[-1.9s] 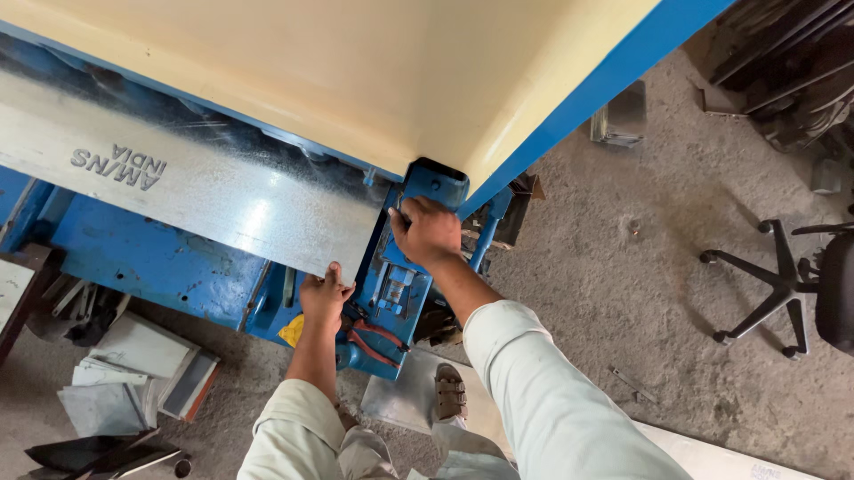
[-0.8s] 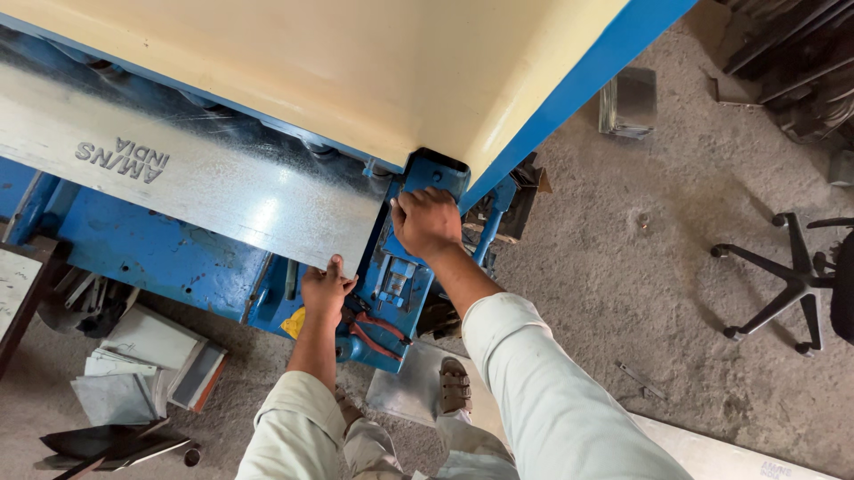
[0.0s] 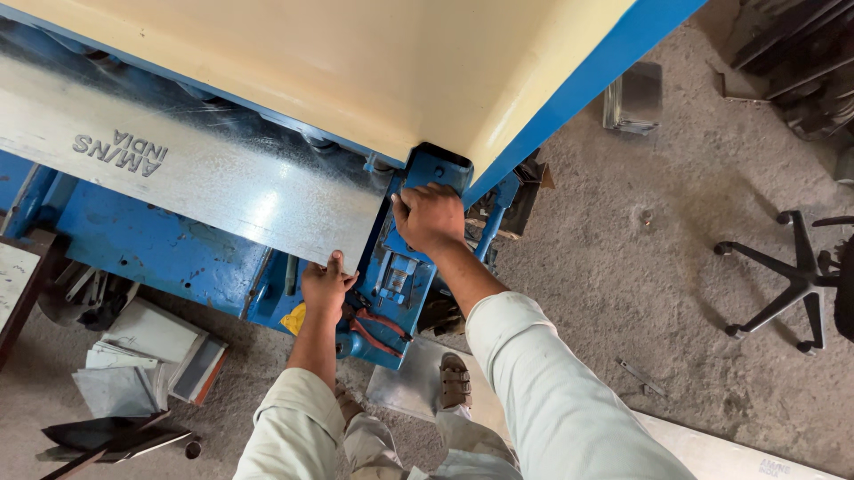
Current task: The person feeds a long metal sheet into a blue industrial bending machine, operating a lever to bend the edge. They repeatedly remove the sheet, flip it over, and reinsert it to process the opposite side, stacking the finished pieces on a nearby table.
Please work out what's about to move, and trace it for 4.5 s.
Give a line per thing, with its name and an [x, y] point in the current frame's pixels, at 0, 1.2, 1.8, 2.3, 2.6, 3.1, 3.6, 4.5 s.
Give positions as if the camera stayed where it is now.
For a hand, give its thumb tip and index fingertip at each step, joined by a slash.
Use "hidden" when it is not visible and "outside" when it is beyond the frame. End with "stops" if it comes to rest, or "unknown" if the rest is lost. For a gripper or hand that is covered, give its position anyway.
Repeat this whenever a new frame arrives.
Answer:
long galvanized metal sheet: [184, 167] [195, 171] [202, 164] [201, 167] [203, 165] [203, 163] [198, 163] [196, 174]

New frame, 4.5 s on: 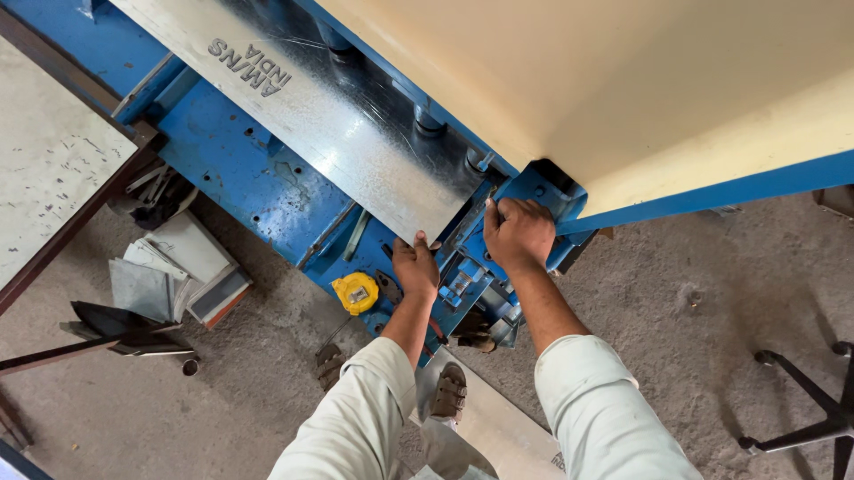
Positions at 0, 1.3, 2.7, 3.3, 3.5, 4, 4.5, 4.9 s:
long galvanized metal sheet: [307, 113] [305, 104] [201, 298] outside outside outside outside outside
left hand: [420, 232]/[419, 240] [417, 228]/[415, 229] [413, 461]/[420, 442] outside outside outside outside outside
right hand: [490, 200]/[503, 225] [489, 200]/[501, 228] [449, 440]/[422, 437] outside outside outside outside outside

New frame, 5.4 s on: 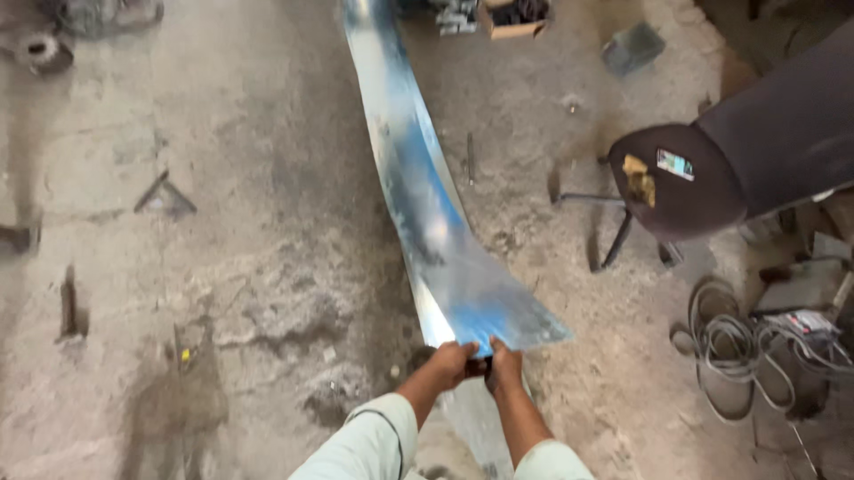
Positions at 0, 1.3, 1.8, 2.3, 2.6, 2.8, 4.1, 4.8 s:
long galvanized metal sheet: [416, 180] outside stops
left hand: [478, 344]/[482, 346] outside [352, 389]/[341, 383] [349, 230]/[341, 226] [305, 152]/[300, 154] [283, 109]/[287, 116] outside outside
right hand: [493, 333]/[492, 331] outside [481, 352]/[480, 339] [451, 242]/[453, 237] [393, 123]/[392, 122] [365, 49]/[362, 49] outside outside

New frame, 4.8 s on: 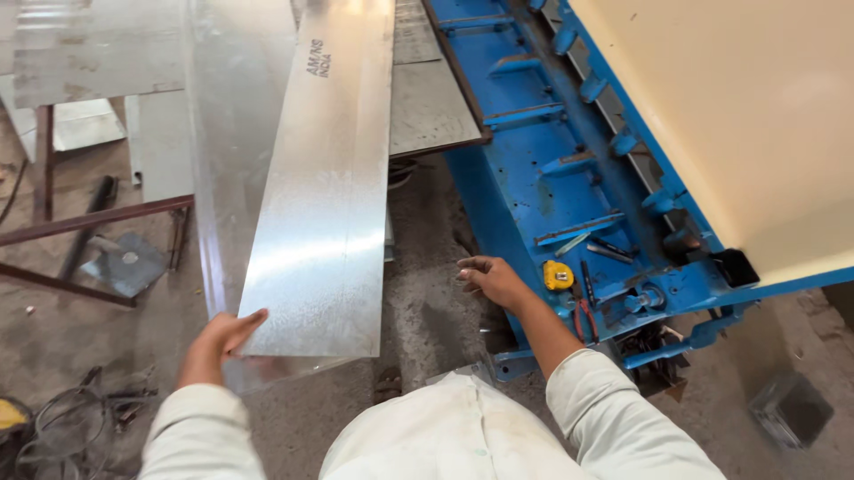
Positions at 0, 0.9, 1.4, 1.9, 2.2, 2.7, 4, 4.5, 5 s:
long galvanized metal sheet: [331, 173] [490, 158] [537, 129] [569, 132] [573, 129] [569, 132] [555, 132] [579, 145] [584, 144]
left hand: [268, 313]/[244, 330] [406, 269]/[409, 282] [507, 259]/[502, 262] [528, 263]/[520, 267] [535, 260]/[528, 259] [524, 266]/[518, 272] [529, 265]/[523, 270] stops
right hand: [464, 274]/[459, 266] [589, 294]/[581, 287] [603, 285]/[599, 285] [598, 263]/[602, 278] [598, 268]/[602, 278] [605, 265]/[608, 278] stops

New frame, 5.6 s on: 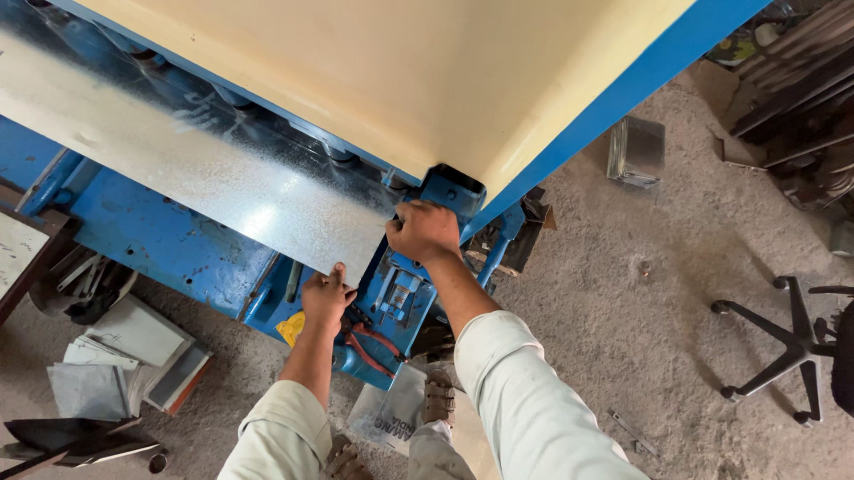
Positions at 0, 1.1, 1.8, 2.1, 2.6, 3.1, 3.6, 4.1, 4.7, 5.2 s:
long galvanized metal sheet: [187, 157] [193, 161] [210, 163] [209, 159] [208, 160] [210, 164] [224, 168] [237, 171] [242, 172] [232, 171]
left hand: [339, 265]/[341, 278] [344, 269]/[336, 264] [342, 268]/[336, 266] [342, 266]/[343, 277] [344, 264]/[343, 265] [345, 264]/[340, 257] [347, 256]/[345, 252] [341, 266]/[340, 264] [335, 277]/[332, 271] [337, 275]/[338, 279]

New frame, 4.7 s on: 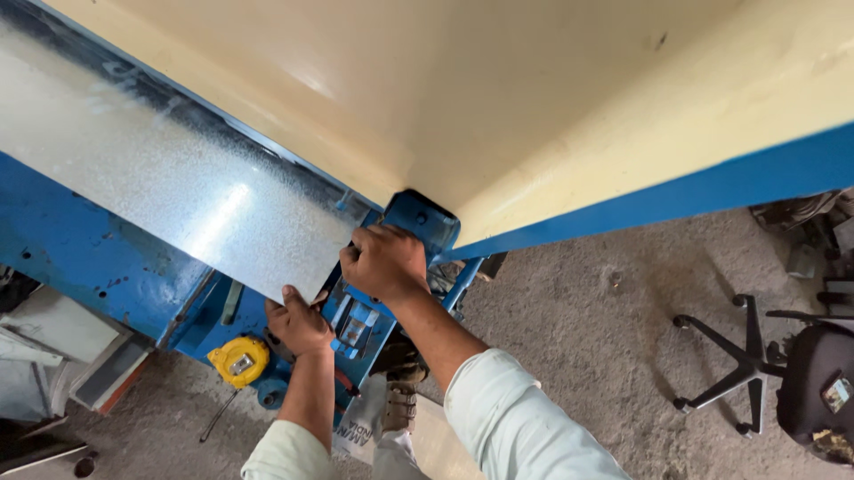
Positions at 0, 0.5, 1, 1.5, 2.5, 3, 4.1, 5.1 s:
long galvanized metal sheet: [173, 163] [162, 159] [149, 174] [174, 208] [217, 223] [225, 224] [227, 228] [224, 211]
left hand: [285, 288]/[282, 278] [287, 284]/[289, 286] [296, 282]/[294, 271] [291, 306]/[290, 298] [322, 298]/[304, 297] [328, 291]/[307, 293] [326, 292]/[305, 290] [330, 289]/[323, 296]
right hand: [355, 246]/[363, 253] [357, 246]/[366, 256] [357, 245]/[372, 253] [362, 248]/[378, 256] [371, 256]/[388, 268] [372, 258]/[389, 272] [371, 258]/[387, 271] [389, 253]/[403, 266]

